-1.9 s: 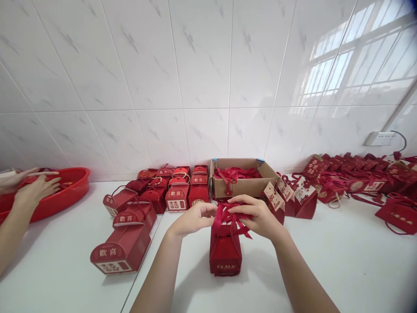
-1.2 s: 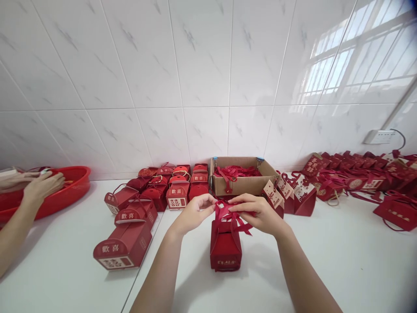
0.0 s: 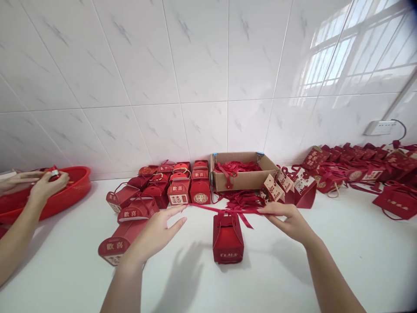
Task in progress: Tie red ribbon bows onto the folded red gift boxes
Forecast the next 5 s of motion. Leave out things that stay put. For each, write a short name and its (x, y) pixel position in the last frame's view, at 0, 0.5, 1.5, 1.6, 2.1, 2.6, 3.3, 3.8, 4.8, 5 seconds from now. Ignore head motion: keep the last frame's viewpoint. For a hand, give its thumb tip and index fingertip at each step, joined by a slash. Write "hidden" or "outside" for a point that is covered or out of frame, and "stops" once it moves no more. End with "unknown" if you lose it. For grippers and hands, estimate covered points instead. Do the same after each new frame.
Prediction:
square red gift box: (228, 238) (228, 238) (228, 240) (227, 241) (229, 243) (229, 247) (228, 252) stops
red satin ribbon: (228, 211) (227, 225) (227, 230) (225, 230) (227, 227) (227, 222) (222, 227) (219, 225) (222, 225) (223, 224)
left hand: (186, 218)/(185, 207) (190, 231)/(190, 229) (211, 224)/(205, 236) (212, 230)/(205, 240) (219, 222)/(218, 220) (224, 220)/(227, 220) (215, 227)/(205, 236) (221, 212)/(218, 218) (224, 228)/(220, 226) (222, 227)/(220, 225)
right hand: (267, 214)/(258, 214) (274, 227)/(268, 214) (246, 221)/(254, 228) (245, 222)/(250, 232) (246, 225)/(242, 230) (228, 224)/(224, 221) (227, 222)/(225, 224) (225, 230)/(219, 231) (229, 225)/(225, 222) (228, 228)/(223, 225)

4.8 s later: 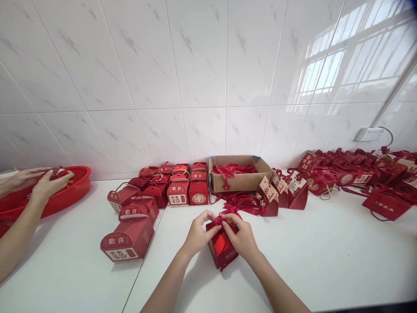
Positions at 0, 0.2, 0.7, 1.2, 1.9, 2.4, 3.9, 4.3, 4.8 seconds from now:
square red gift box: (222, 246) (223, 247) (223, 247) (224, 249) (225, 250) (224, 252) (221, 264) stops
red satin ribbon: (219, 222) (219, 222) (221, 222) (222, 224) (224, 224) (224, 226) (224, 244) (222, 247) (223, 250)
left hand: (221, 225)/(217, 223) (219, 224)/(217, 223) (218, 223)/(217, 224) (220, 230)/(217, 223) (219, 228)/(217, 224) (222, 233)/(219, 225) (218, 241)/(220, 244) (215, 239)/(219, 238) (212, 237)/(217, 239)
right hand: (225, 222)/(222, 220) (224, 225)/(220, 222) (224, 227)/(224, 232) (223, 226)/(225, 233) (223, 228)/(222, 235) (222, 229)/(218, 232) (229, 242)/(225, 229) (225, 241)/(219, 244) (230, 244)/(216, 251)

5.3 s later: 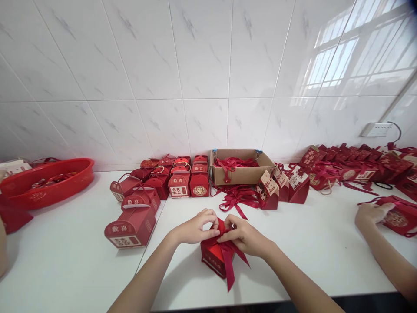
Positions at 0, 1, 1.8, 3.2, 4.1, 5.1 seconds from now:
square red gift box: (218, 251) (219, 250) (221, 248) (220, 254) (221, 255) (222, 259)
red satin ribbon: (223, 242) (224, 235) (223, 233) (220, 239) (219, 242) (222, 249)
left hand: (219, 231)/(216, 234) (223, 228)/(216, 231) (222, 232)/(218, 233) (217, 242)/(213, 235) (219, 222)/(214, 233) (203, 258)/(205, 240)
right hand: (229, 235)/(216, 242) (228, 229)/(228, 227) (231, 218)/(231, 225) (219, 236)/(219, 237) (220, 238)/(222, 241) (230, 282)/(237, 226)

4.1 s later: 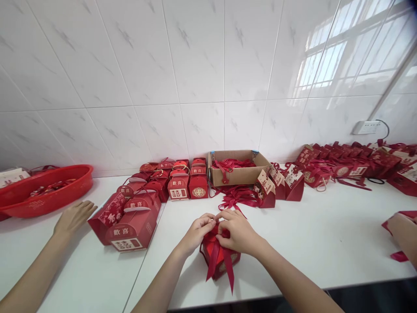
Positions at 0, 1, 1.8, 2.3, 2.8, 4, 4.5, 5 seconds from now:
red arched gift box with handle: (133, 229) (133, 229) (133, 229) (133, 229) (145, 220) (199, 187) stops
red arched gift box with handle: (143, 202) (143, 202) (143, 202) (143, 202) (143, 202) (161, 203) (179, 200) (179, 200)
red floral gift box: (109, 216) (109, 216) (109, 216) (109, 216) (109, 216) (109, 216) (117, 216) (128, 210)
left hand: (217, 221)/(213, 232) (203, 257)/(205, 240) (208, 262)/(211, 250) (144, 234)/(102, 233) (156, 225)/(117, 218) (168, 209)/(142, 199) (127, 211)/(76, 214) (119, 197)/(82, 179)
right hand: (219, 237)/(222, 240) (230, 279)/(236, 225) (301, 250)/(305, 242) (302, 251)/(306, 242) (302, 250)/(306, 241) (301, 251)/(306, 242) (301, 250)/(306, 242) (291, 228)/(292, 221)

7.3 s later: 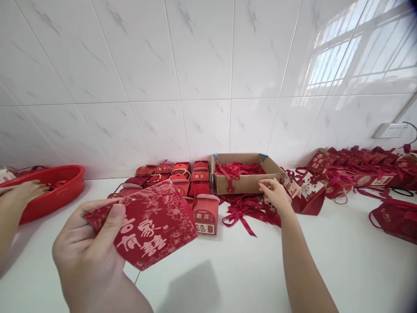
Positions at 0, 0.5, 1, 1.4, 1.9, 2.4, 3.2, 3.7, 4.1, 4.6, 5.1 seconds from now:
red floral gift box: (150, 226) (156, 225) (159, 228) (176, 246) (231, 267) (224, 266) (220, 262) (215, 230) (215, 236) (225, 232) (215, 230)
red strap handle: (231, 180) (229, 183) (229, 185) (225, 191) (253, 233) (247, 239) (245, 231) (230, 252) (229, 254) (252, 252) (189, 213)
left hand: (125, 204)/(115, 204) (134, 205)/(127, 204) (138, 207)/(131, 206) (165, 224)/(165, 227) (220, 250)/(222, 253) (216, 247)/(221, 250) (214, 236)/(218, 239) (206, 220)/(210, 216) (208, 223)/(216, 219) (216, 238)/(213, 216) (186, 227)/(179, 226)
right hand: (259, 184)/(258, 184) (227, 192)/(232, 187) (230, 190)/(230, 192) (230, 191)/(227, 191) (252, 216)/(241, 223) (249, 221)/(235, 231) (247, 209)/(234, 216) (234, 221)/(229, 226) (231, 221)/(226, 227) (230, 225)/(236, 223) (216, 238)/(224, 236)

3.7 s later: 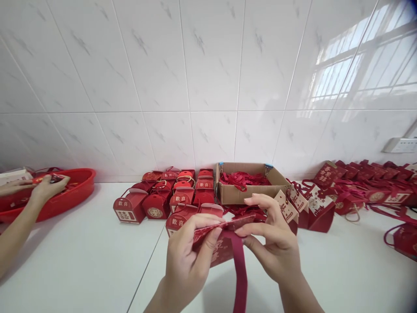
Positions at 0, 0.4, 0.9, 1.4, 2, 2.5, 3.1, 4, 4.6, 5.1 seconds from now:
red floral gift box: (223, 242) (223, 247) (233, 244) (222, 241) (231, 239) (232, 239) (233, 239) (238, 229) stops
red strap handle: (239, 265) (238, 267) (262, 267) (199, 222) (215, 238) (215, 239) (217, 241) (232, 285) (233, 286) (237, 277)
left hand: (214, 231)/(219, 226) (216, 234)/(225, 230) (224, 250)/(223, 226) (195, 236)/(190, 235) (212, 233)/(223, 225) (214, 236)/(221, 230) (217, 241)/(228, 234) (221, 258)/(236, 258) (217, 259)/(237, 264) (215, 259)/(211, 244)
right hand: (242, 233)/(237, 237) (239, 233)/(234, 238) (238, 237)/(244, 235) (224, 250)/(231, 248) (226, 251)/(233, 250) (228, 252)/(232, 249) (230, 249)/(236, 250) (244, 255)/(238, 241) (243, 257)/(238, 251) (244, 255)/(240, 253)

